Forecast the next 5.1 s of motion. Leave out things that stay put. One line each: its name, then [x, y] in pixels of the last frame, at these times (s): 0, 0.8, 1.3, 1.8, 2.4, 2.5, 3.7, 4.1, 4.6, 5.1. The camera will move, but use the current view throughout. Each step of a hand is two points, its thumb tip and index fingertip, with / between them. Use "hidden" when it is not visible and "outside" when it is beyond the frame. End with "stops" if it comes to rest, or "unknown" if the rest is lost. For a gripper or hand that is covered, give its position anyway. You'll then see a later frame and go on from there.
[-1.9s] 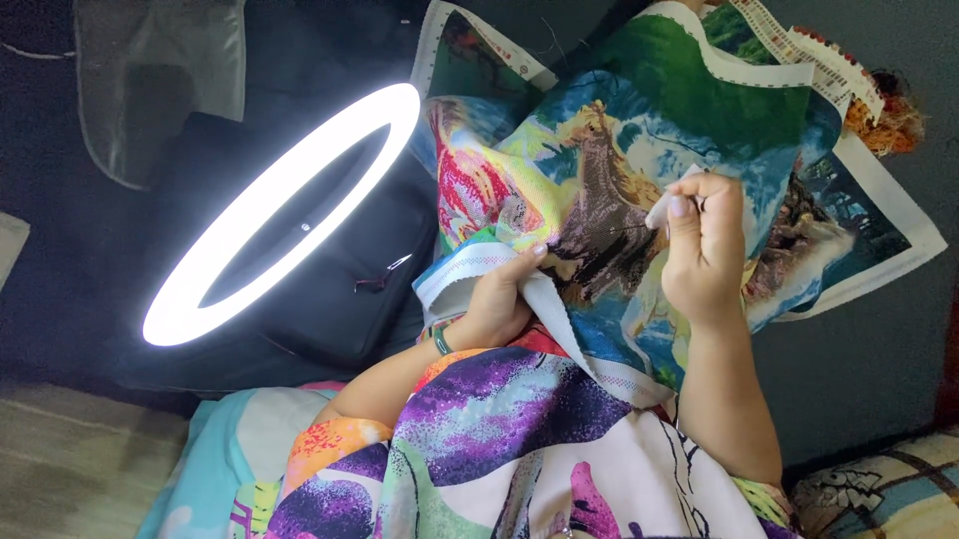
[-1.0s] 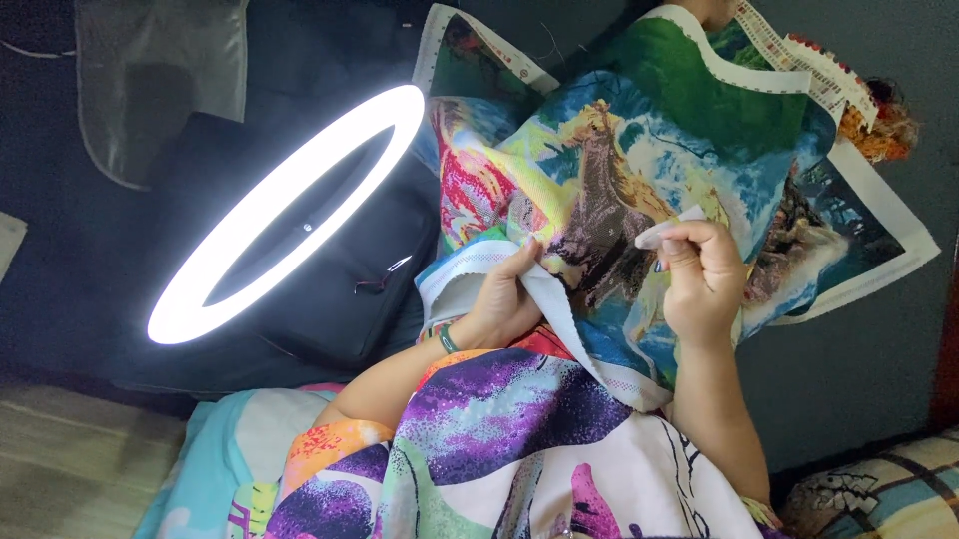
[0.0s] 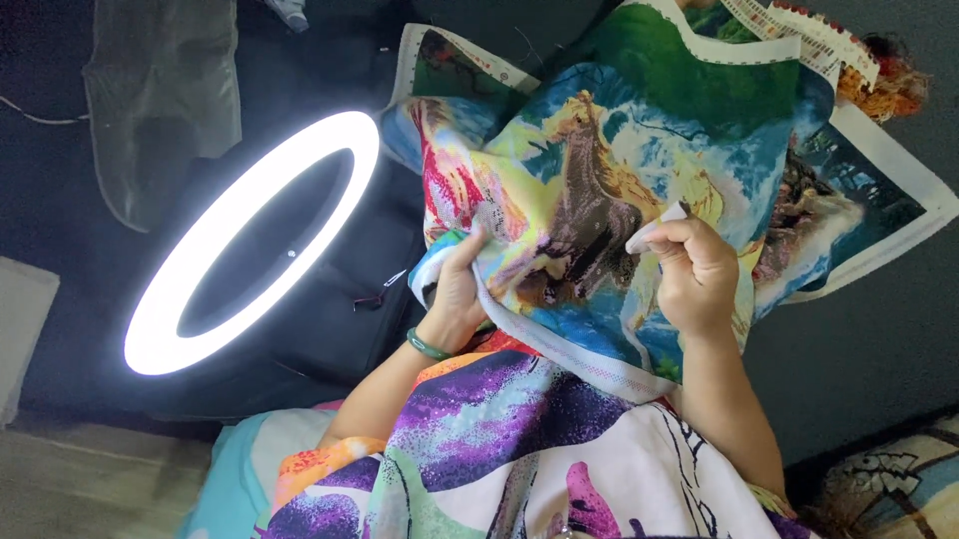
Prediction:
embroidery needle with thread: [643, 243] [642, 250] [550, 274] [552, 268] [549, 264] [548, 265] [549, 268] [553, 271] [558, 274] [565, 279]
left hand: [489, 220]/[502, 220] [534, 252]/[536, 267] [552, 253]/[549, 249] [556, 255]/[553, 250] [561, 256]/[556, 249] [559, 242]/[551, 237] [560, 263]/[551, 262] [538, 252]/[511, 262] [531, 264]/[548, 256] [552, 254]/[545, 255]
right hand: [643, 229]/[642, 240] [664, 241]/[659, 254] [559, 280]/[561, 279] [568, 274]/[558, 270] [566, 273]/[554, 268] [565, 274]/[556, 268] [555, 266]/[564, 267] [555, 267]/[542, 262] [697, 295]/[682, 306] [585, 274]/[574, 285]

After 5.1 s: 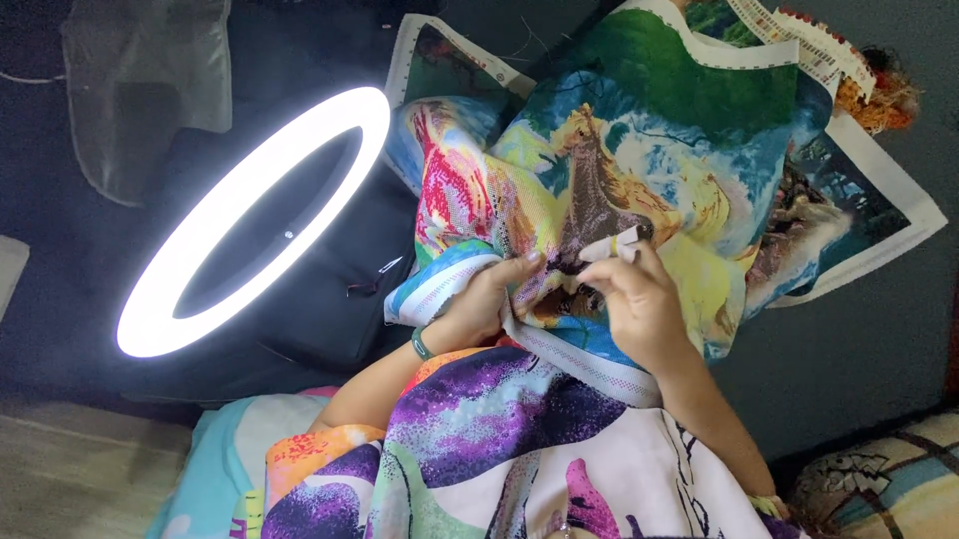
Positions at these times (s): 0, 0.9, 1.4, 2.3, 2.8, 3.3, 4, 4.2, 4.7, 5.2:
embroidery needle with thread: [574, 277] [559, 262] [557, 261] [559, 261] [558, 265] [557, 267] [559, 266] stops
left hand: [561, 251]/[549, 250] [574, 250]/[557, 248] [589, 231]/[560, 244] [573, 250]/[553, 259] [562, 245]/[545, 267] [561, 239]/[544, 244] [554, 247]/[547, 249] [564, 251]/[559, 262] [564, 247]/[555, 255] [556, 234]/[541, 258]
right hand: [595, 274]/[584, 284] [573, 267]/[568, 263] [576, 267]/[568, 263] [575, 266]/[569, 263] [564, 261]/[568, 268] [563, 264]/[566, 269] [568, 266]/[568, 265] [567, 261]/[568, 263] [561, 261]/[567, 266] [569, 268]/[584, 271]

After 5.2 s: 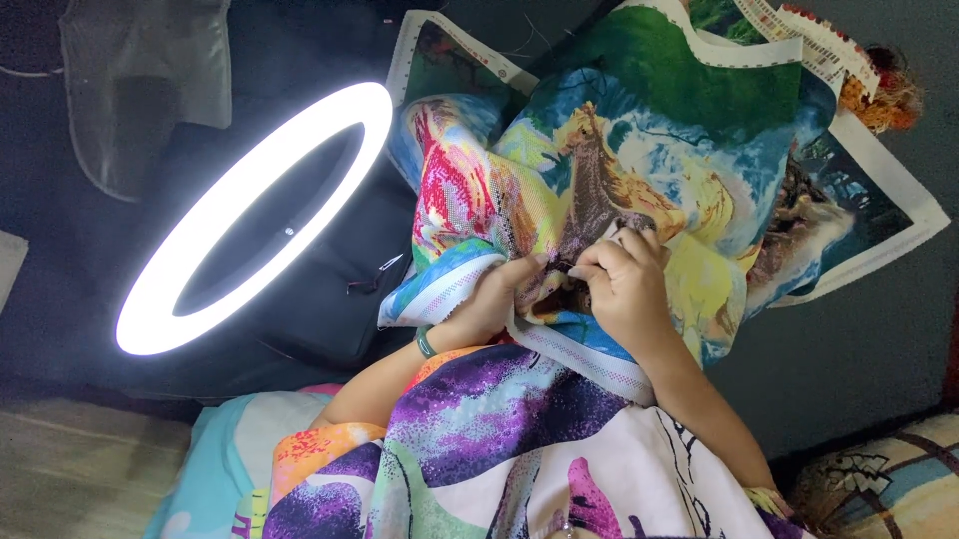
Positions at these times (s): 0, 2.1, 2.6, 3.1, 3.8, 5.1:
embroidery needle with thread: [566, 269] hidden hidden hidden hidden [626, 250]
left hand: [558, 233]/[543, 257] [566, 242]/[542, 255] [554, 244]/[549, 266] [552, 249]/[539, 277] stops

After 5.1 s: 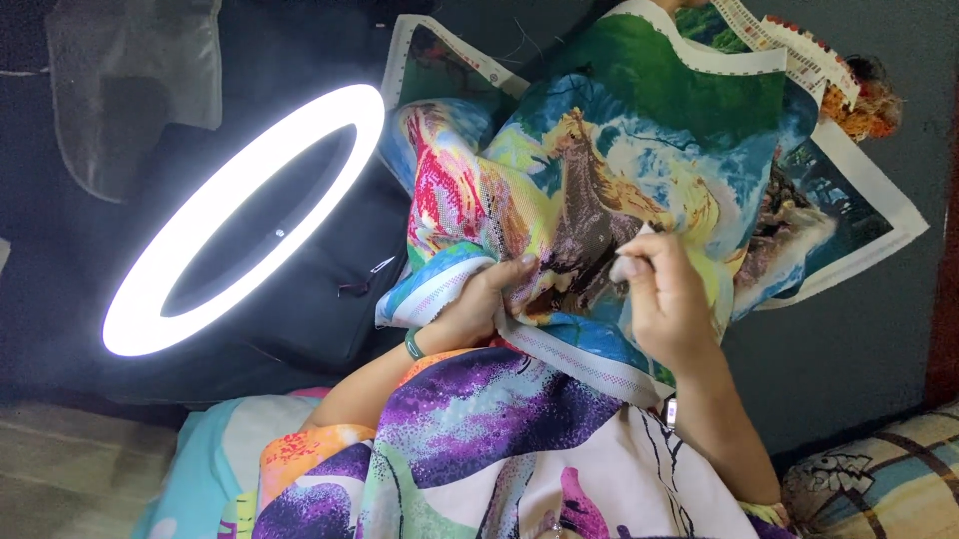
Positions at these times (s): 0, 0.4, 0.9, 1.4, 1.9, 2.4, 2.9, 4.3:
embroidery needle with thread: [616, 252] [540, 273] [553, 258] [550, 258] [549, 258] [550, 260] [552, 266] hidden
left hand: [543, 247]/[533, 273] [551, 261]/[540, 269] [558, 257]/[545, 256] [565, 249]/[548, 248] [570, 252]/[549, 253] [573, 244]/[548, 252] [564, 252]/[545, 260] [534, 270]/[517, 273]
right hand: [630, 258]/[620, 261] [559, 282]/[553, 281] [578, 274]/[561, 264] [576, 274]/[560, 262] [574, 278]/[559, 263] [573, 277]/[558, 266] [562, 270]/[559, 264] [530, 269]/[536, 283]

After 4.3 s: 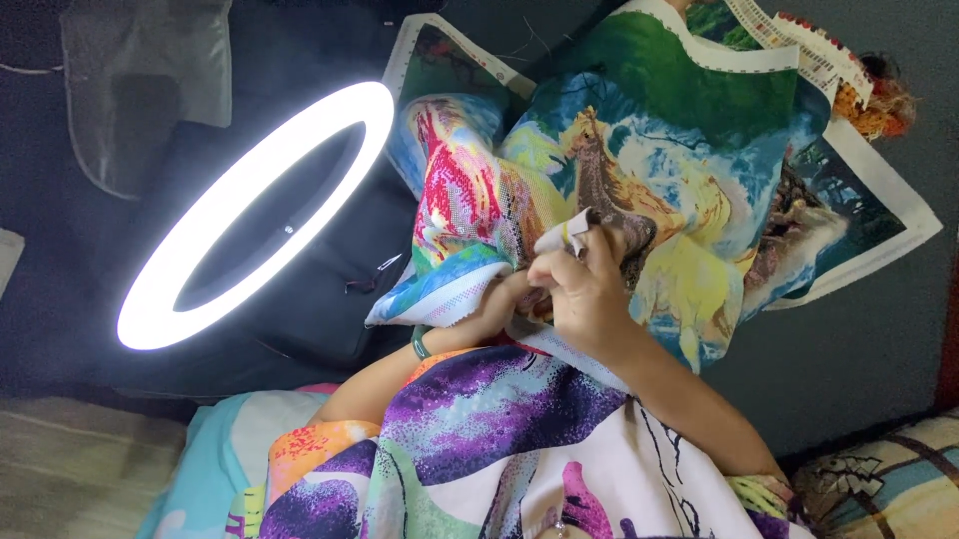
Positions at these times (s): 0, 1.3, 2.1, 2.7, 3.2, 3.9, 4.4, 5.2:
embroidery needle with thread: hidden [617, 242] [580, 256] [568, 263] [547, 286] [551, 274] stops
left hand: [543, 268]/[525, 271] [571, 240]/[555, 259] [568, 239]/[552, 251] [550, 257]/[534, 288] [553, 264]/[539, 294] [545, 266]/[549, 279] [551, 267]/[549, 276] [548, 261]/[559, 275]
right hand: [539, 267]/[545, 281] [626, 230]/[626, 235] [596, 259]/[589, 259] [585, 264]/[579, 268] [555, 295]/[550, 292] [549, 288]/[551, 283] stops

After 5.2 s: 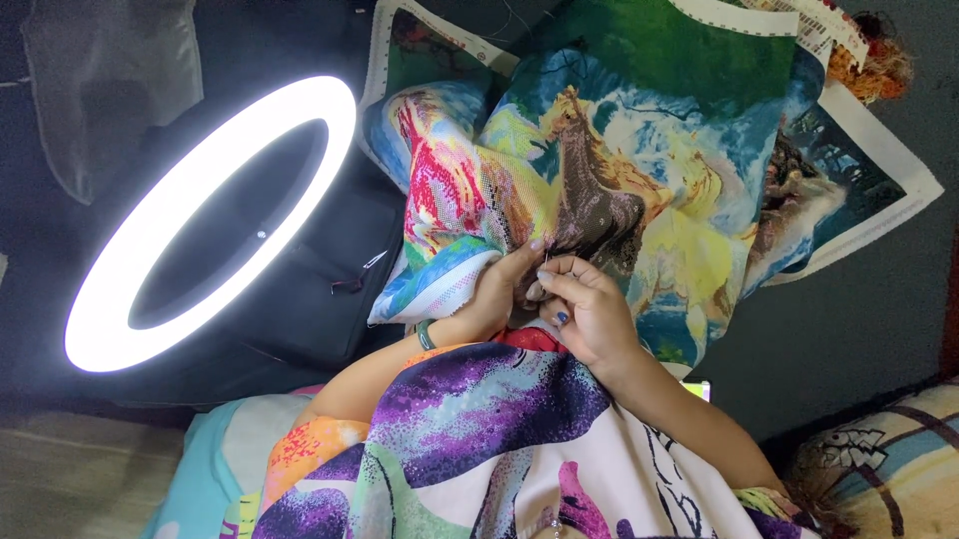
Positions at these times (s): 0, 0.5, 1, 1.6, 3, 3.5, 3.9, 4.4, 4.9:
embroidery needle with thread: [545, 258] [546, 257] [547, 257] [606, 254] [552, 251] [555, 254] [553, 253] hidden hidden
left hand: [540, 250]/[552, 263] [536, 251]/[550, 263] [542, 249]/[551, 270] [546, 233]/[548, 238] [546, 233]/[545, 232] [553, 223]/[544, 241] [560, 238]/[541, 254] [558, 243]/[535, 254] [534, 240]/[530, 272]
right hand: [543, 277]/[544, 272] [543, 278]/[544, 271] [543, 277]/[544, 271] [613, 268]/[612, 263] [571, 263]/[560, 255] [570, 256]/[562, 255] [562, 246]/[561, 255] [553, 254]/[541, 243] [573, 253]/[568, 273]

